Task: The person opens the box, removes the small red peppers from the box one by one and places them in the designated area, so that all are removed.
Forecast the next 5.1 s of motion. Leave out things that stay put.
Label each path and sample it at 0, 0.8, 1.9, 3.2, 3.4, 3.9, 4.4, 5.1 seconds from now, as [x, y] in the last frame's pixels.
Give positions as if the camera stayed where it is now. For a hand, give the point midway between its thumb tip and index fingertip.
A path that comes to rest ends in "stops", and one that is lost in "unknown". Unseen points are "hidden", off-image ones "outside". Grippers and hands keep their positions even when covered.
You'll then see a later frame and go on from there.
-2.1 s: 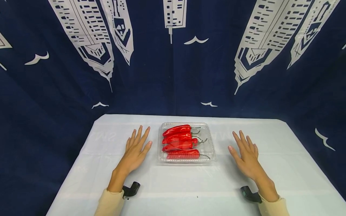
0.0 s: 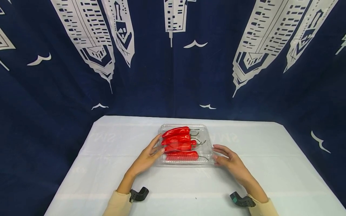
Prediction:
right hand: [217, 151] [216, 153] [215, 157] stops

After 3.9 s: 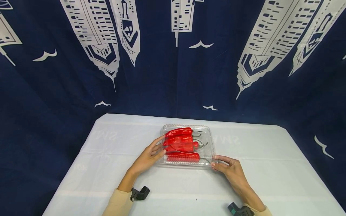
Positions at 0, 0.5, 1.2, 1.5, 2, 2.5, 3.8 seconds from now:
left hand: [169, 144] [169, 144] [168, 143] [166, 141] [164, 142] [164, 145] [163, 148]
right hand: [216, 161] [216, 162] [216, 161] [218, 157] [220, 151] [219, 147] [217, 147]

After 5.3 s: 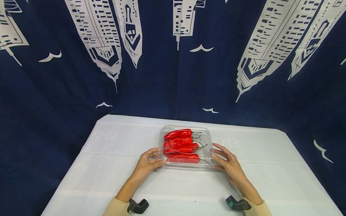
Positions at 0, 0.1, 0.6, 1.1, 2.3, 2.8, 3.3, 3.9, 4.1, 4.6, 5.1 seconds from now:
clear plastic clamshell box: [186, 146] [186, 146] [186, 146] [186, 147] [185, 147] [186, 146] [186, 146] [187, 145] [187, 143] [186, 135] [186, 134]
right hand: [216, 150] [216, 149] [216, 150] [216, 150] [216, 150] [218, 149] [218, 149] [220, 147] [221, 147] [220, 145] [218, 140]

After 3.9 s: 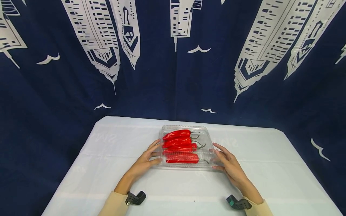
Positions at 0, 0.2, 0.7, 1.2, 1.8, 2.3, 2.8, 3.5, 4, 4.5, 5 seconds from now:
clear plastic clamshell box: [185, 145] [186, 143] [185, 135] stops
right hand: [218, 147] [220, 147] [218, 145] [217, 140] [209, 138] [197, 146] [189, 154] [187, 157] [188, 158] [187, 158] [191, 159]

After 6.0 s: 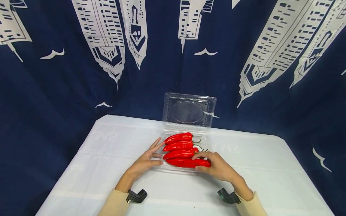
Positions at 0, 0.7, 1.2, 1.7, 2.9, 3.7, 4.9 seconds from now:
small red pepper: [195, 163] [200, 161] [207, 158] [214, 149] [224, 141] [223, 146] [223, 148]
right hand: [198, 165] [202, 162] [209, 158] [215, 149] [224, 139] [224, 144] [224, 146]

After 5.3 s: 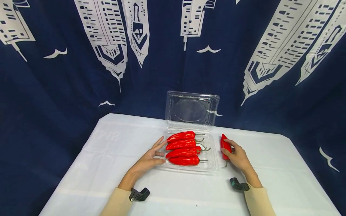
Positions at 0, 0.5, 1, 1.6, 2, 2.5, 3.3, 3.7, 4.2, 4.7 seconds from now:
right hand: [227, 145] [227, 146] [228, 146] [230, 141] [229, 138] [223, 139] [208, 144] [197, 149] [190, 152] [188, 152]

